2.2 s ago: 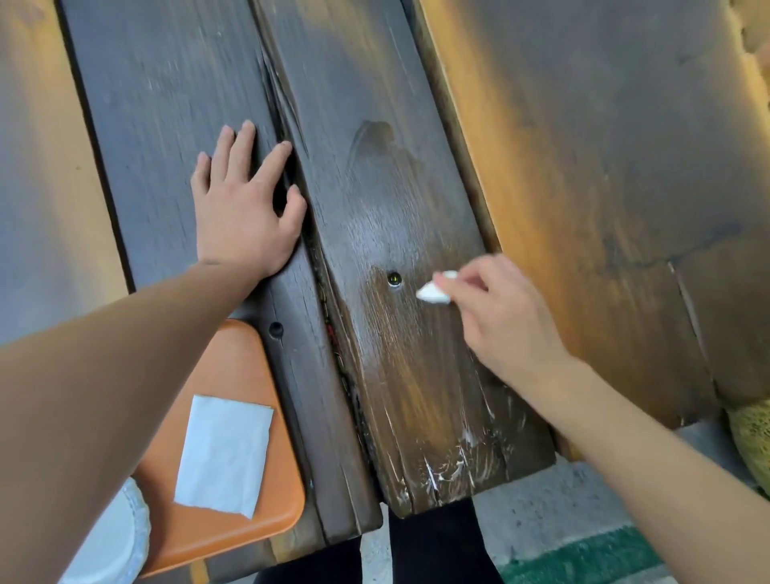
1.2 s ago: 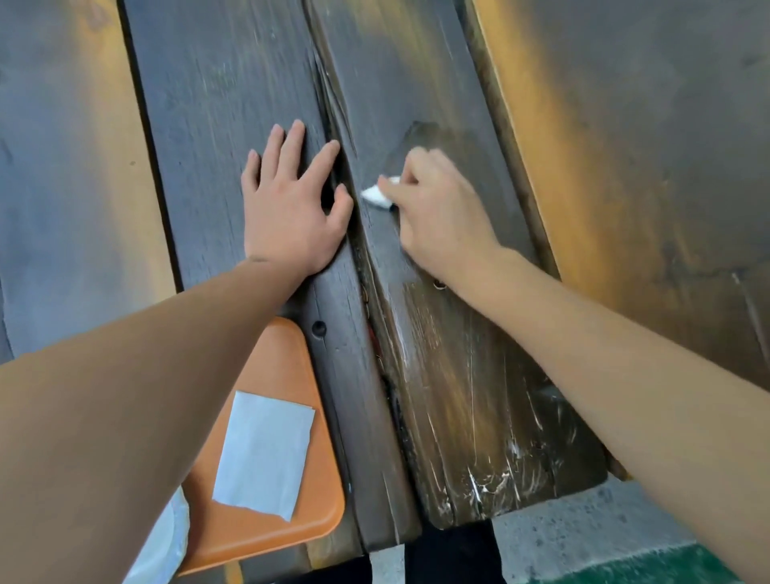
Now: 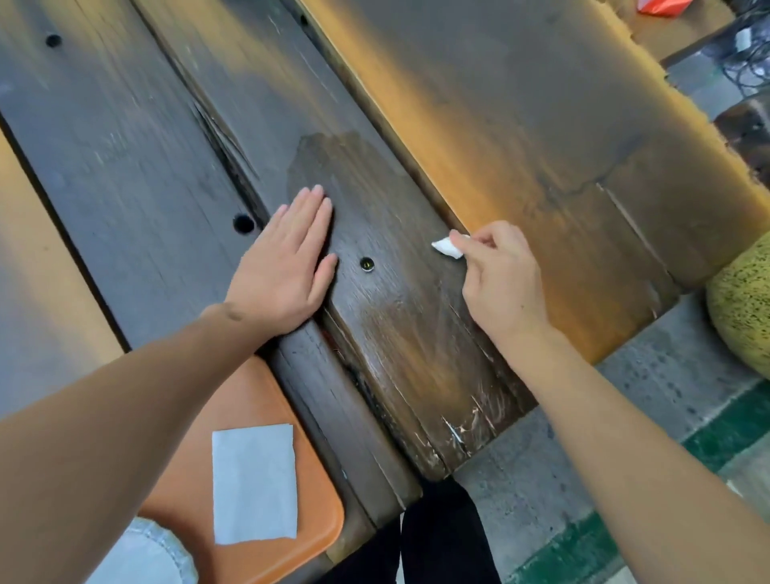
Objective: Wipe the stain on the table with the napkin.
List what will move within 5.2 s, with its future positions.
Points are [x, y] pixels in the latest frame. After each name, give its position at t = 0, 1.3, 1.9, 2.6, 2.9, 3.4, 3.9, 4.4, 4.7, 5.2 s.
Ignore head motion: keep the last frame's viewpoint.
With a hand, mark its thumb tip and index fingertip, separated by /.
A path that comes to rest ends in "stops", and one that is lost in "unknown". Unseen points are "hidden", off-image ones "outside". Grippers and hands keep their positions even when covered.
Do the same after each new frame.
small crumpled white napkin: [449, 246] [503, 380] [505, 439] [504, 353] [494, 370] [413, 418] [444, 422] [471, 425] [460, 438] [432, 413]
left hand: [330, 250]/[315, 199] [316, 258]/[322, 223] stops
right hand: [476, 256]/[458, 238] [519, 398]/[515, 367] [485, 452]/[491, 424] [504, 357]/[506, 345] [504, 388]/[498, 373] [422, 421]/[415, 412] [452, 426]/[448, 422] [478, 429]/[475, 429] [471, 444]/[462, 444] [445, 413]/[442, 416]

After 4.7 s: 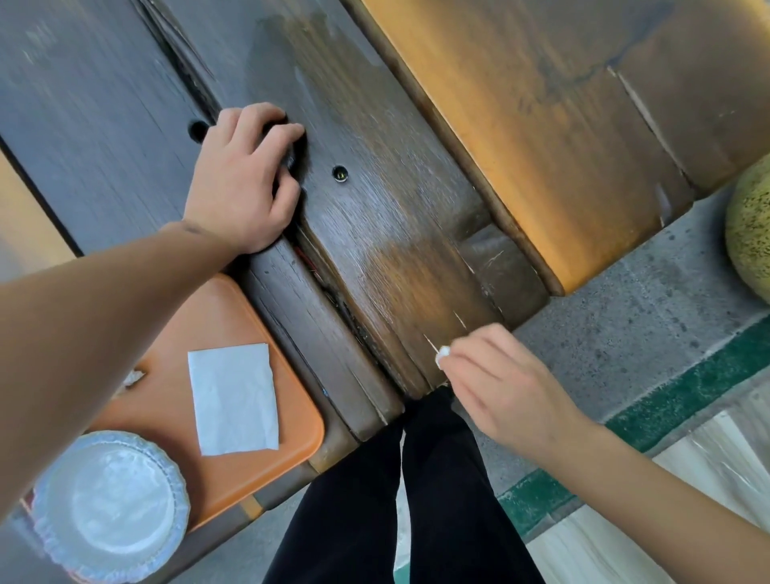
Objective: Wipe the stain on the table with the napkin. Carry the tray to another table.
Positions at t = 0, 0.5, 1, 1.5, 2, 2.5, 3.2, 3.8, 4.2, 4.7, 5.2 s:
small crumpled white napkin: [443, 356] [414, 331] [455, 365] [448, 319] [489, 260] [454, 185] [296, 66] [331, 202] [275, 282] [179, 328] [180, 326]
left hand: [282, 168]/[290, 128] [281, 170]/[290, 129] [283, 169]/[291, 128] [282, 167]/[291, 128] [283, 169]/[291, 129] [283, 170]/[291, 132] [244, 164]/[220, 138] [231, 188]/[204, 153] [261, 452]/[264, 396] [260, 457]/[233, 401] [23, 551]/[7, 522]
right hand: [453, 361]/[445, 363] [427, 331]/[424, 335] [465, 371]/[462, 375] [446, 324]/[441, 319] [485, 267]/[484, 267] [450, 193]/[445, 186] [303, 66]/[306, 74] [343, 213]/[332, 208] [280, 292]/[264, 285] [189, 332]/[180, 332] [253, 337]/[250, 314]

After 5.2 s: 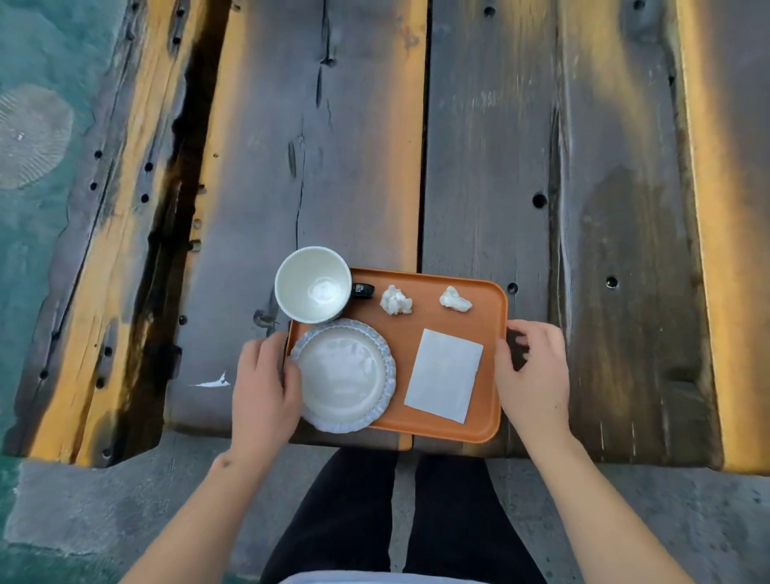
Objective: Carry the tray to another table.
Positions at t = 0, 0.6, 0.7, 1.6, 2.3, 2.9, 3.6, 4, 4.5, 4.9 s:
small crumpled white napkin: [455, 300] [455, 300] [455, 300] [467, 301] [543, 175] outside [49, 259] outside outside outside
orange tray with dishes: [396, 353] [394, 353] [393, 352] [401, 358] [411, 294] [428, 224] [115, 530] outside outside outside
flat folded white napkin: [444, 374] [444, 374] [444, 374] [457, 380] [524, 328] [641, 255] [271, 415] outside outside outside
left hand: [288, 360]/[287, 336] [288, 336]/[287, 332] [293, 335]/[289, 333] [321, 347]/[303, 339] [194, 241]/[242, 247] [12, 163]/[37, 90] outside outside unknown
right hand: [503, 340]/[507, 325] [501, 362]/[503, 357] [500, 363]/[500, 361] [515, 370]/[513, 362] [654, 300]/[652, 288] outside [310, 242]/[277, 200] outside outside outside

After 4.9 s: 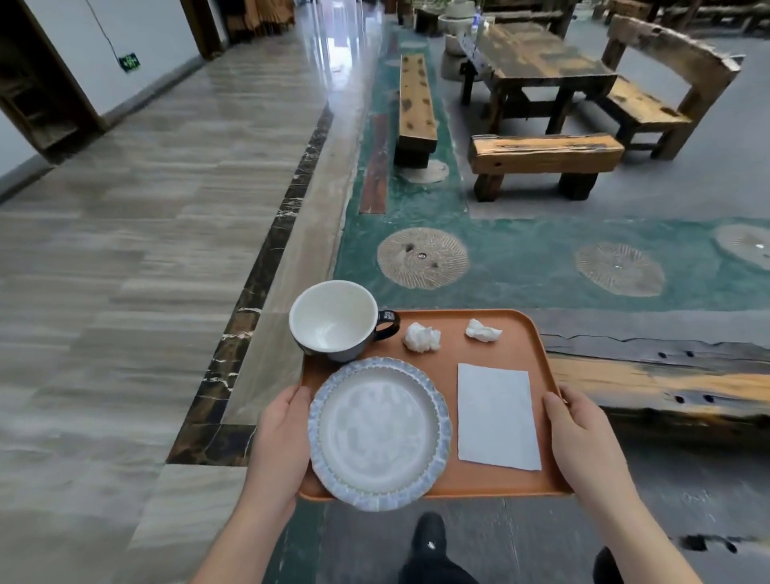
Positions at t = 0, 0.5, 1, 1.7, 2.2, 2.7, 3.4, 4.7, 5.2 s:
small crumpled white napkin: [482, 331] [472, 193] [452, 143] [433, 99] [460, 65] [468, 49] [472, 31] [503, 19] [492, 11]
orange tray with dishes: [430, 401] [433, 239] [421, 177] [405, 118] [437, 81] [448, 63] [453, 40] [487, 25] [477, 15]
flat folded white napkin: [497, 417] [479, 244] [456, 178] [428, 121] [457, 82] [466, 63] [468, 41] [499, 26] [487, 17]
left hand: [316, 385]/[339, 409] [352, 229]/[371, 238] [360, 166]/[370, 179] [361, 107]/[367, 114] [402, 74]/[408, 72] [418, 56]/[422, 55] [429, 33]/[431, 36] [468, 21]/[470, 23] [460, 10]/[462, 12]
right hand: [550, 388]/[539, 380] [516, 233]/[503, 236] [487, 171]/[478, 174] [452, 117]/[445, 118] [478, 83]/[472, 82] [484, 63]/[480, 64] [482, 39]/[480, 41] [511, 24]/[509, 25] [498, 15]/[496, 18]

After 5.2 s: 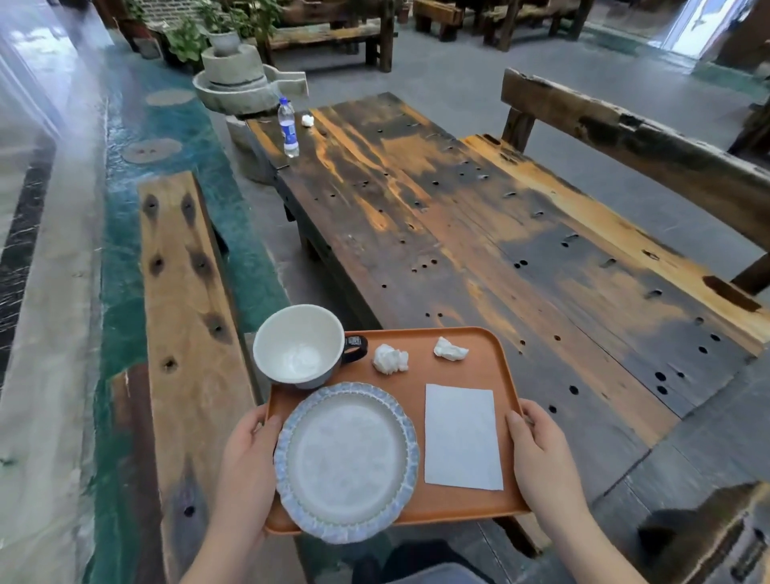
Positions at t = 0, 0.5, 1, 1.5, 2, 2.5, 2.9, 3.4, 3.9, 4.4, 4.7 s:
small crumpled white napkin: [450, 350] [369, 235] [394, 151] [423, 133] [426, 142] [422, 183] [412, 212] [425, 211] stops
orange tray with dishes: [395, 425] [335, 287] [358, 184] [381, 146] [384, 146] [384, 185] [380, 213] [396, 212] [399, 211] [397, 204] [397, 204]
flat folded white napkin: [462, 436] [361, 255] [374, 145] [383, 108] [381, 108] [394, 154] [388, 187] [400, 189] stops
left hand: [282, 405]/[298, 406] [260, 282]/[266, 284] [305, 168]/[309, 175] [351, 126]/[354, 132] [368, 126]/[371, 131] [367, 164]/[373, 165] [363, 191]/[367, 195] [374, 192]/[376, 197] [376, 192]/[379, 192] stops
right hand: [511, 405]/[497, 407] [416, 273]/[411, 278] [425, 190]/[417, 191] [431, 165]/[427, 168] [418, 171]/[418, 172] [418, 213]/[421, 221] [403, 238]/[406, 245] [417, 236]/[422, 241] [418, 236]/[428, 239] [414, 220]/[421, 220] [399, 200]/[403, 202]

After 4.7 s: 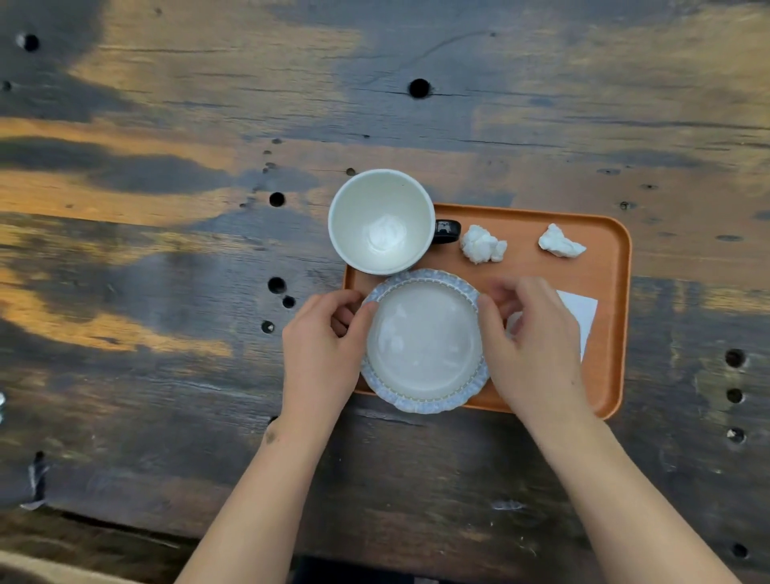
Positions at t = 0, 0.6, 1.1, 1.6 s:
left hand: [368, 303]/[363, 295] [288, 337]/[273, 302] [324, 271]/[311, 244] [334, 326]/[324, 294]
right hand: [482, 296]/[486, 283] [445, 210]/[441, 210] [424, 209]/[425, 210] [593, 334]/[611, 316]

